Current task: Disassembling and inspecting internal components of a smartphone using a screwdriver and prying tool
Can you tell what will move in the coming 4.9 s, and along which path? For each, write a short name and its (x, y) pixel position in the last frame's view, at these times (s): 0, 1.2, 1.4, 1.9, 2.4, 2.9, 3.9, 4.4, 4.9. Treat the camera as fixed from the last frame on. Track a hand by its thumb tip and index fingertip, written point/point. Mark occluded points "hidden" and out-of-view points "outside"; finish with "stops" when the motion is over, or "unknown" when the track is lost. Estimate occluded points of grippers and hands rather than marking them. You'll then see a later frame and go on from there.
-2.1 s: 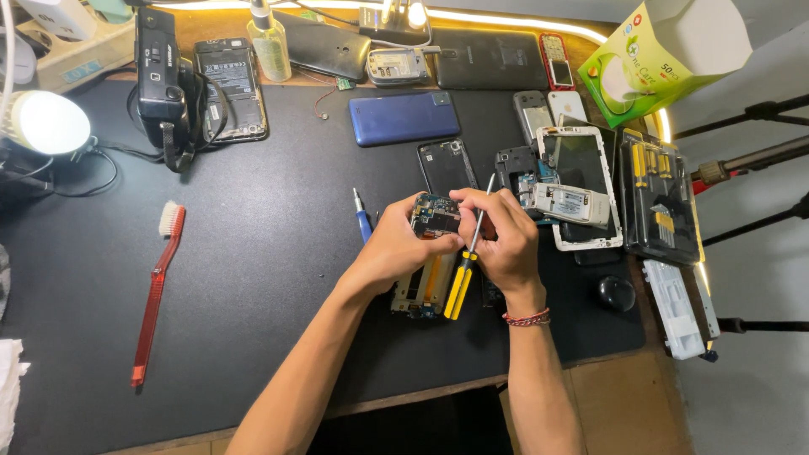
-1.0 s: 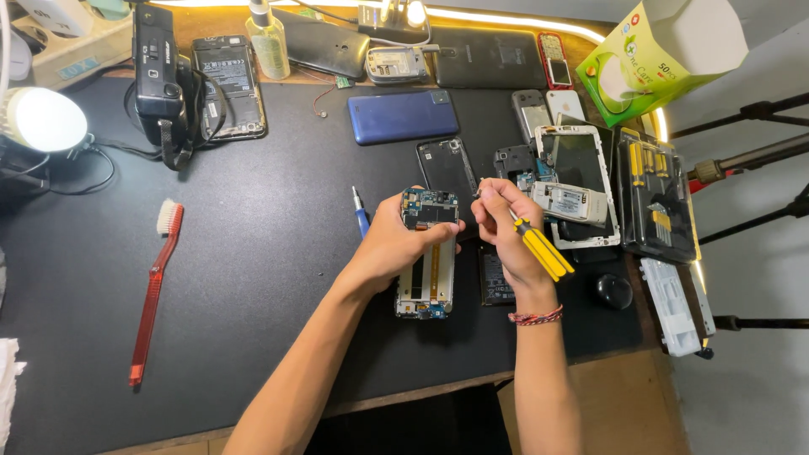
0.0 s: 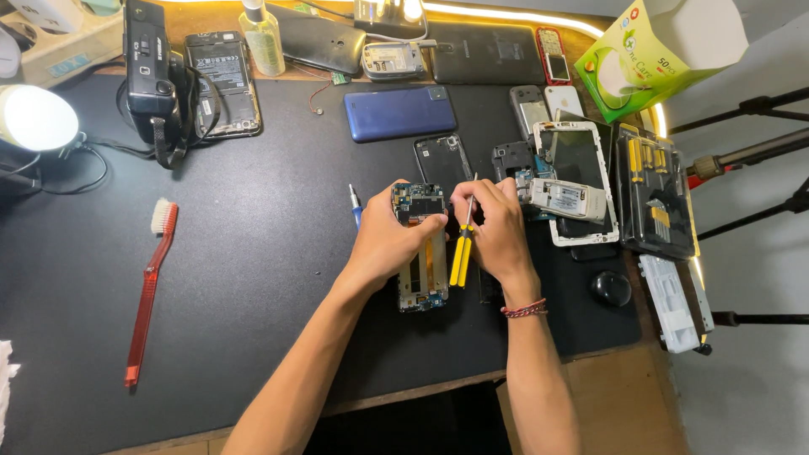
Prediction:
opened smartphone with exposed circuit board: (421, 248) (366, 258) (296, 259) (268, 244) (280, 248) (277, 250) (282, 249) (311, 257) (308, 263)
yellow-handled screwdriver: (466, 231) (452, 245) (387, 241) (385, 244) (379, 262) (361, 257) (330, 278) (327, 281) (323, 285)
left hand: (439, 220)/(428, 210) (408, 226)/(393, 217) (332, 212)/(325, 209) (222, 167)/(269, 179) (240, 174)/(286, 174) (238, 172)/(293, 180) (235, 176)/(285, 188) (278, 192)/(330, 197) (274, 184)/(332, 189)
right hand: (454, 197)/(455, 203) (418, 189)/(398, 195) (342, 186)/(316, 200) (336, 194)/(337, 201) (324, 217)/(338, 218) (304, 223)/(306, 218) (280, 243)/(277, 245) (278, 245)/(275, 247) (279, 247)/(273, 255)

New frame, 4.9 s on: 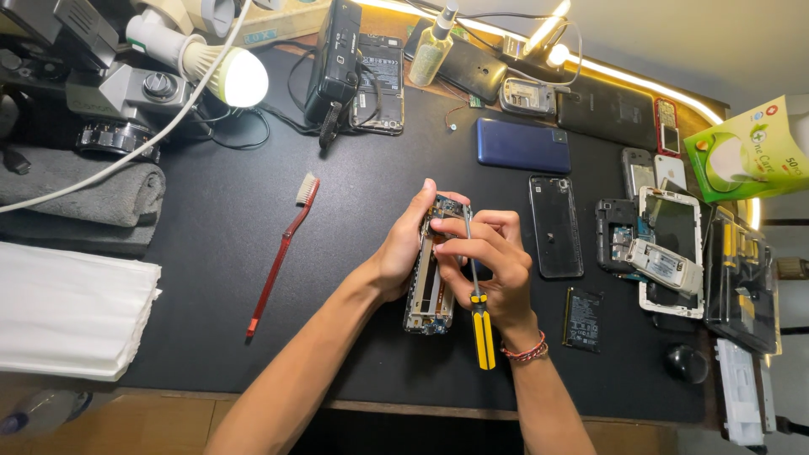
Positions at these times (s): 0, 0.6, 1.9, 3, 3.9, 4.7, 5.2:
opened smartphone with exposed circuit board: (435, 264) (433, 261) (432, 253) (435, 257) (434, 251) (418, 238) (419, 238)
yellow-handled screwdriver: (477, 292) (531, 286) (509, 288) (533, 265) (499, 291) (500, 284) (496, 280)
left hand: (431, 186)/(470, 202) (427, 175)/(482, 197) (421, 176)/(470, 188) (446, 186)/(482, 199) (412, 170)/(465, 183) (390, 160)/(441, 169) (383, 160)/(433, 168)
right hand: (437, 246)/(437, 252) (496, 234)/(503, 236) (463, 249)/(458, 248) (479, 247)/(471, 247) (453, 247)/(451, 247) (459, 238)/(471, 251) (458, 235)/(467, 250)

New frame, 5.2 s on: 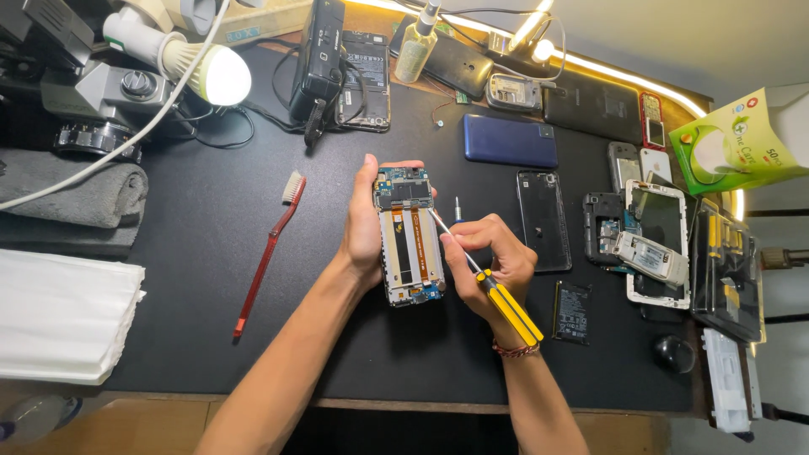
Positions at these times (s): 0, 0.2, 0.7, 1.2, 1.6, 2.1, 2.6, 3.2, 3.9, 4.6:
opened smartphone with exposed circuit board: (408, 236) (409, 237) (409, 236) (409, 235) (405, 233) (406, 234) (404, 235) (407, 237) (407, 240) (420, 256)
yellow-handled screwdriver: (484, 277) (485, 275) (482, 274) (481, 272) (474, 281) (485, 277) (472, 288) (473, 286) (476, 284) (499, 267)
left hand: (370, 159)/(421, 165) (370, 162)/(421, 165) (366, 163)/(419, 164) (367, 162)/(419, 162) (367, 162)/(421, 161) (366, 159)/(424, 159) (370, 165)/(429, 165) (366, 162)/(422, 162) (370, 165)/(425, 168) (400, 178)/(455, 187)
right hand: (445, 233)/(456, 247) (444, 231)/(456, 246) (442, 228)/(453, 246) (440, 228)/(449, 243) (436, 235)/(443, 246) (440, 231)/(450, 241) (436, 241)/(440, 248) (440, 241)/(443, 249) (441, 242)/(446, 247) (471, 219)/(476, 230)

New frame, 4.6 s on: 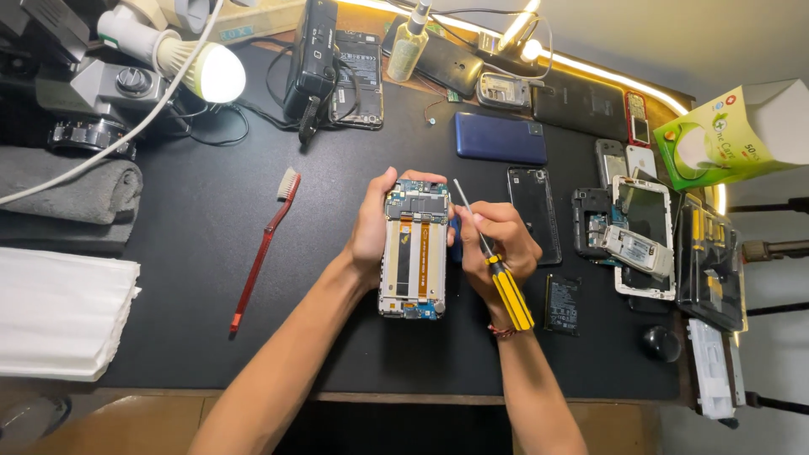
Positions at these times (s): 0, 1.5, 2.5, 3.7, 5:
opened smartphone with exposed circuit board: (415, 249) (406, 254) (435, 196) (427, 219) (379, 183)
yellow-handled screwdriver: (492, 257) (479, 253) (519, 257) (503, 247) (497, 279)
left hand: (394, 172)/(448, 181) (425, 180)/(456, 207) (454, 247)/(430, 148) (404, 170)/(442, 178) (341, 140)/(343, 132)
right hand: (463, 211)/(469, 221) (431, 243)/(446, 202) (500, 229)/(475, 187) (460, 219)/(459, 212) (461, 253)/(450, 251)

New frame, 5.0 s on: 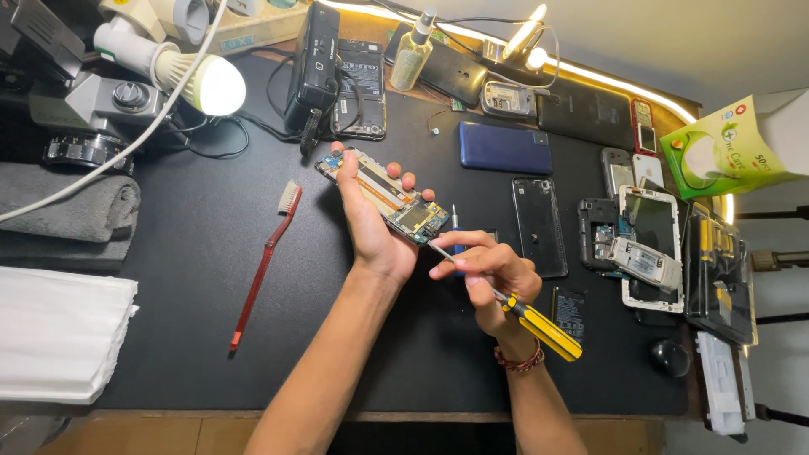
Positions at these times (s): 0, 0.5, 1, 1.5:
yellow-handled screwdriver: (504, 300) (492, 308) (491, 304) (473, 304)
left hand: (345, 153)/(346, 142) (360, 151)/(333, 135) (343, 165)/(341, 136) (362, 162)/(339, 137)
right hand: (468, 272)/(456, 269) (454, 279)/(438, 273) (449, 262)/(452, 264) (441, 261)/(442, 266)

